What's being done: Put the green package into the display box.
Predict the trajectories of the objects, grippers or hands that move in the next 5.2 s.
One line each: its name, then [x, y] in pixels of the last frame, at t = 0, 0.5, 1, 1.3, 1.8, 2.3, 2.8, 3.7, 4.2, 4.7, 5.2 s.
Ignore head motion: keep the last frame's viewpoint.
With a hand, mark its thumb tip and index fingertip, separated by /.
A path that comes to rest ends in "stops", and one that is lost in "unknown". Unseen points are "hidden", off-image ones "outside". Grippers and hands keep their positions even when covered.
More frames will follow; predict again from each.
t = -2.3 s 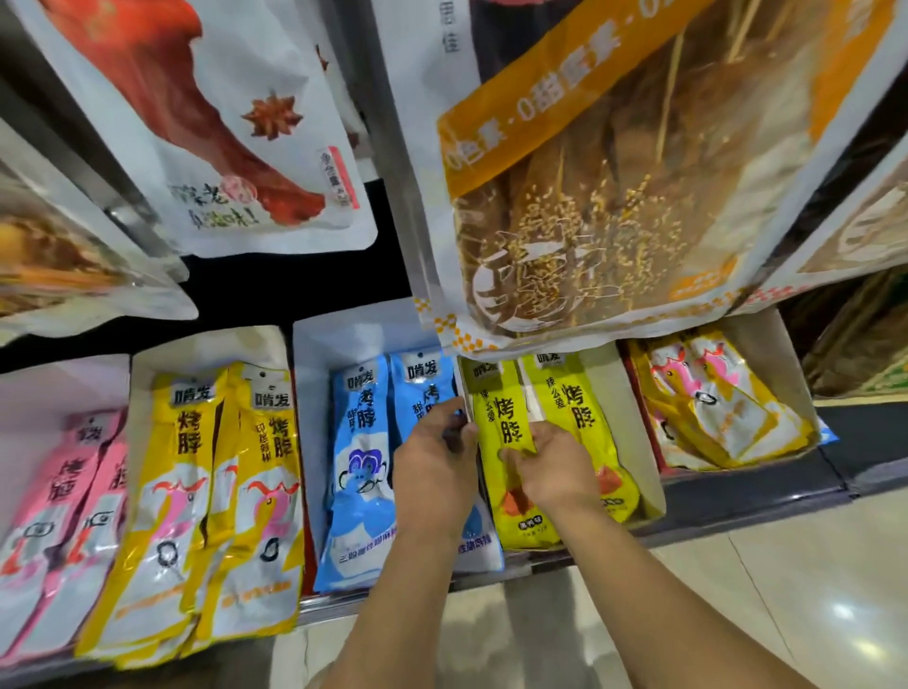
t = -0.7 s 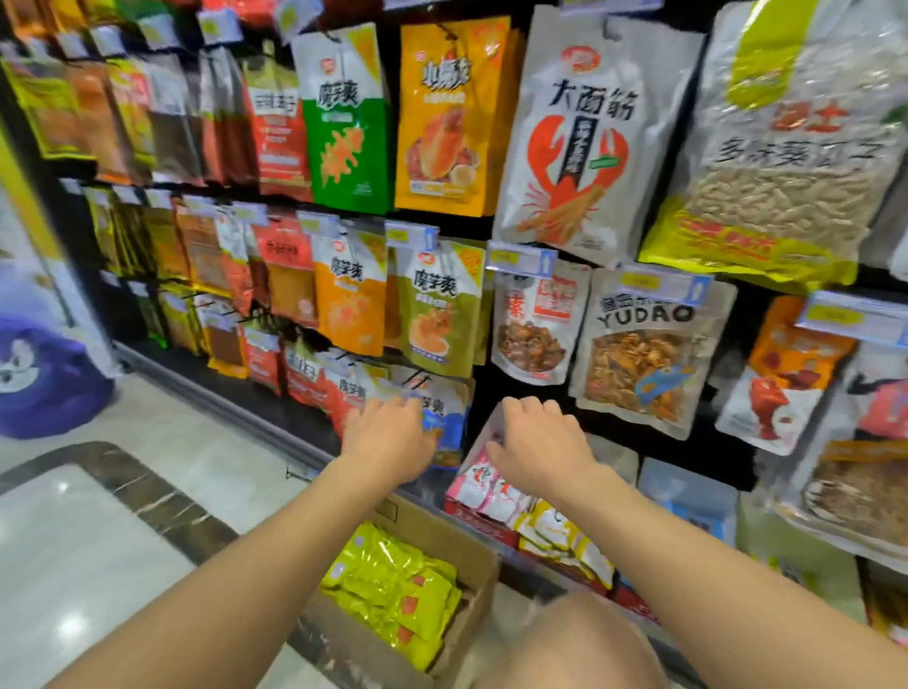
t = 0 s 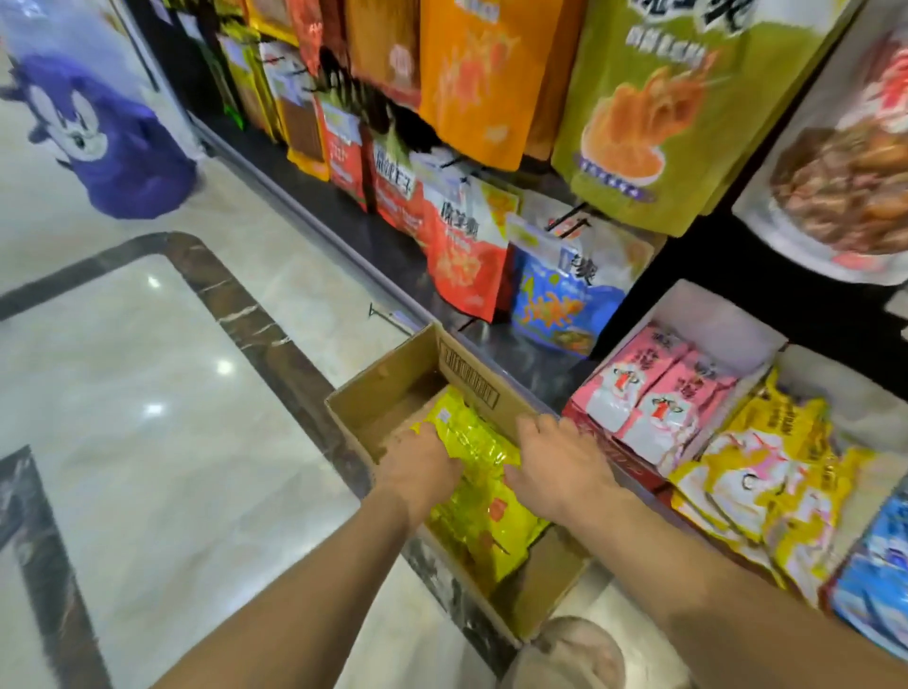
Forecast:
yellow-green snack packet: hidden [441, 473] [445, 490] [449, 487] [444, 456] [492, 398] [904, 411] outside outside outside outside
yellow-green snack packet: hidden hidden [477, 448] [481, 451] [509, 455] [660, 408] hidden hidden outside outside outside
left hand: [458, 458]/[429, 434] [474, 450]/[404, 456] [449, 451]/[400, 442] [453, 448]/[409, 436] [438, 397]/[414, 387] [477, 333]/[499, 318] outside unknown
right hand: [506, 463]/[521, 427] [490, 471]/[497, 441] [477, 476]/[484, 446] [485, 463]/[486, 459] [521, 437]/[511, 436] [682, 396]/[667, 358] unknown

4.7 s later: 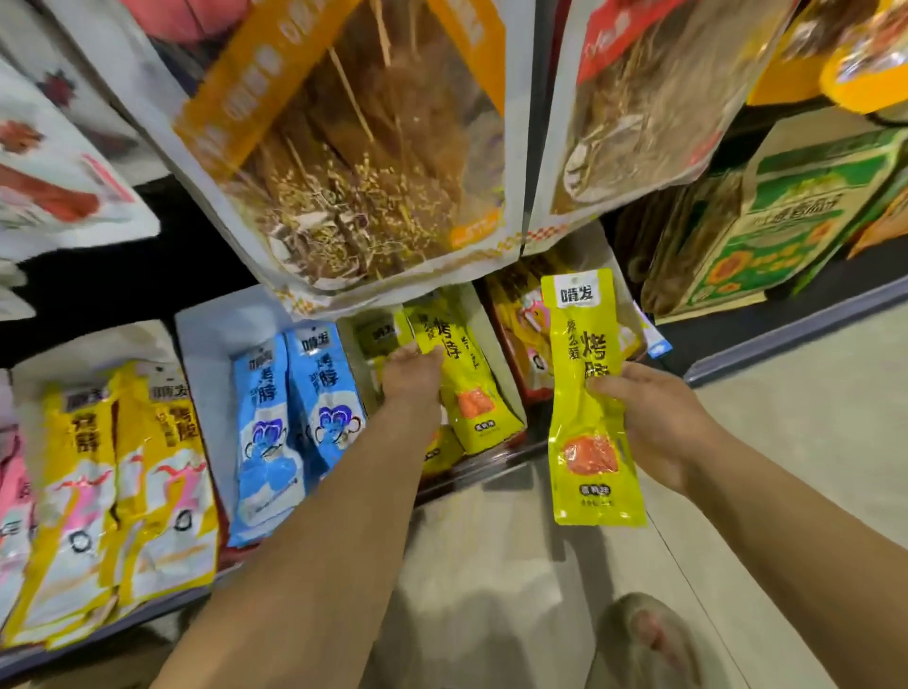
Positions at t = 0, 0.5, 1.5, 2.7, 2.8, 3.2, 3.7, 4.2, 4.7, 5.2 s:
yellow-green snack packet: [589, 398] [590, 402] [407, 396] [400, 458] stops
left hand: [440, 354]/[403, 327] [453, 360]/[421, 353] [361, 385]/[335, 346] outside unknown
right hand: [584, 385]/[571, 371] [587, 391]/[573, 373] [401, 375]/[421, 362] outside unknown

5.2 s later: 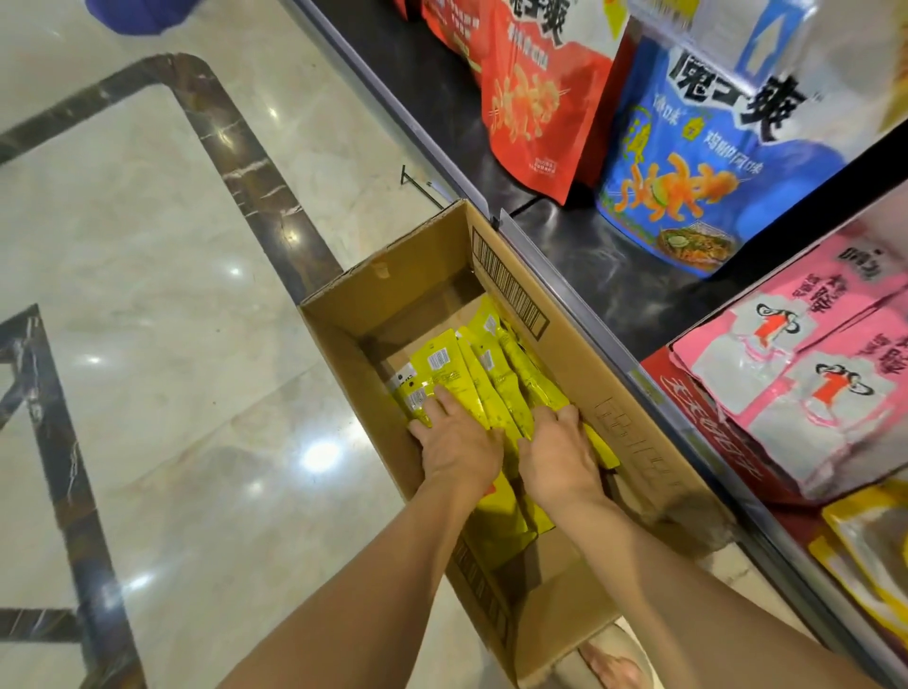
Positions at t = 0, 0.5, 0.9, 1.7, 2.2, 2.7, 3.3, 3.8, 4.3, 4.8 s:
yellow-green snack packet: [457, 426] [458, 437] [433, 383] hidden hidden hidden outside outside outside outside
yellow-green snack packet: [508, 398] [516, 414] [611, 366] hidden hidden hidden hidden outside hidden outside
left hand: [498, 422]/[431, 384] [450, 427]/[444, 407] [444, 372]/[439, 326] unknown
right hand: [526, 437]/[535, 413] [544, 418]/[540, 412] [647, 374]/[635, 341] unknown

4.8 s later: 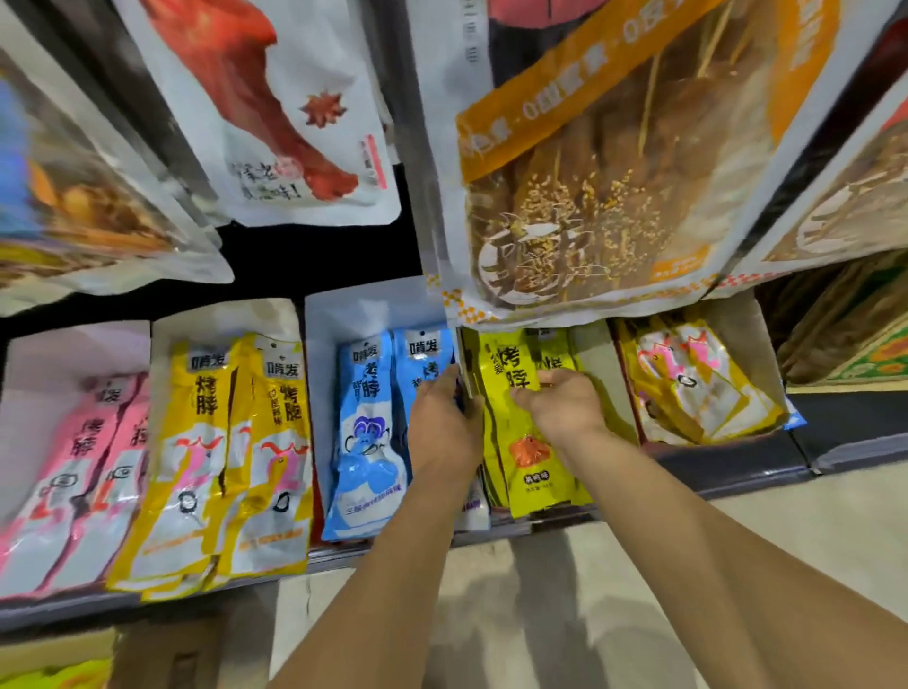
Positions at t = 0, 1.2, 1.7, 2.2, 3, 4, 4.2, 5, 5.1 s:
yellow-green snack packet: [521, 419] [555, 407] stops
left hand: [471, 393]/[459, 364] outside unknown
right hand: [507, 388]/[527, 383] outside/[178, 519] unknown

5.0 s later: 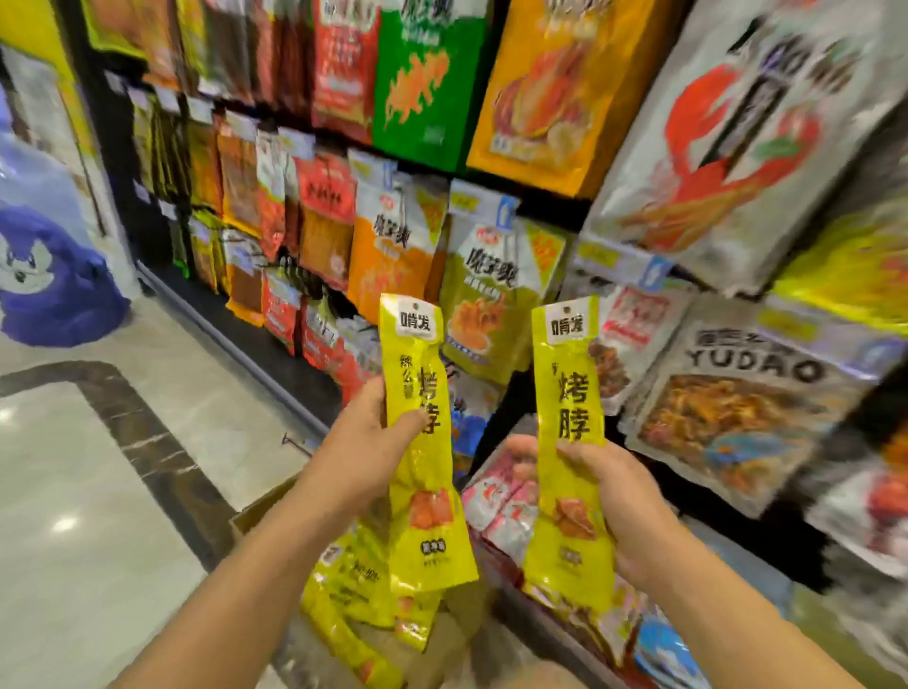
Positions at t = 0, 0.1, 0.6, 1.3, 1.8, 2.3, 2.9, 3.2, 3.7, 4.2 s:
yellow-green snack packet: [421, 443] [448, 420] outside outside outside outside outside stops
yellow-green snack packet: [570, 452] [629, 454] outside outside outside outside outside outside outside outside
left hand: [428, 410]/[425, 393] [457, 379]/[453, 355] [905, 446]/[906, 403] outside outside outside [796, 683]/[773, 641] [781, 679]/[767, 647] [780, 680]/[763, 646] outside/[792, 654]
right hand: [551, 450]/[516, 451] [609, 452]/[569, 444] outside outside outside outside outside outside outside outside

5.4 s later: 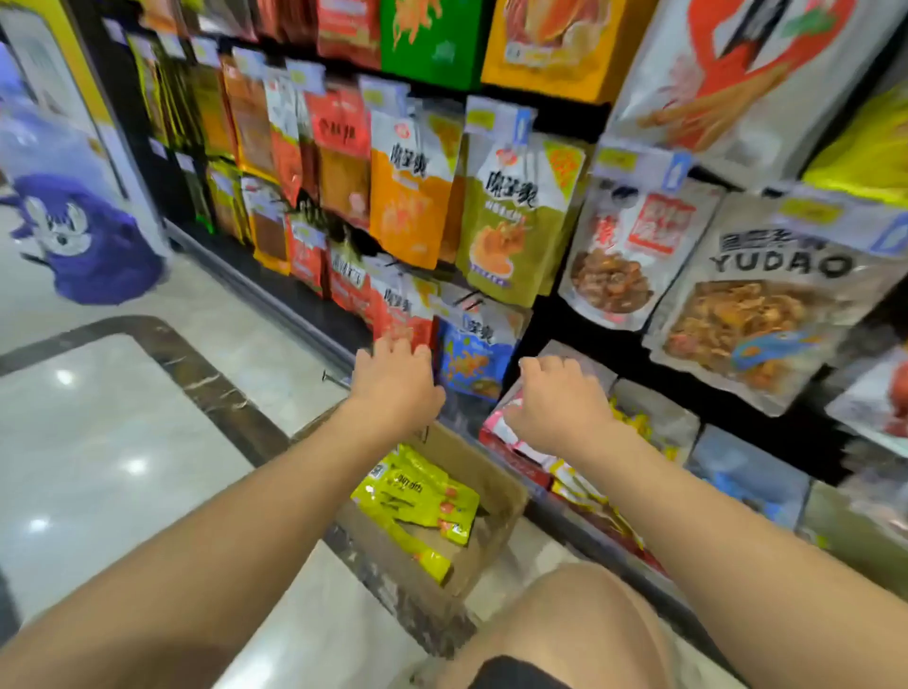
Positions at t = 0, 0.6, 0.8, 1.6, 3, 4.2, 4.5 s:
yellow-green snack packet: [404, 540] [404, 540] [404, 540] [392, 536] [413, 452] [877, 400] outside
yellow-green snack packet: [423, 490] [423, 490] [423, 490] [421, 480] [494, 408] outside outside
left hand: [445, 385]/[421, 353] [398, 479]/[379, 467] [395, 492]/[376, 476] [393, 493]/[359, 483] [440, 449]/[414, 436] outside outside
right hand: [507, 404]/[525, 371] [429, 485]/[434, 461] [408, 514]/[414, 490] [436, 494]/[442, 485] [495, 426]/[488, 415] outside outside

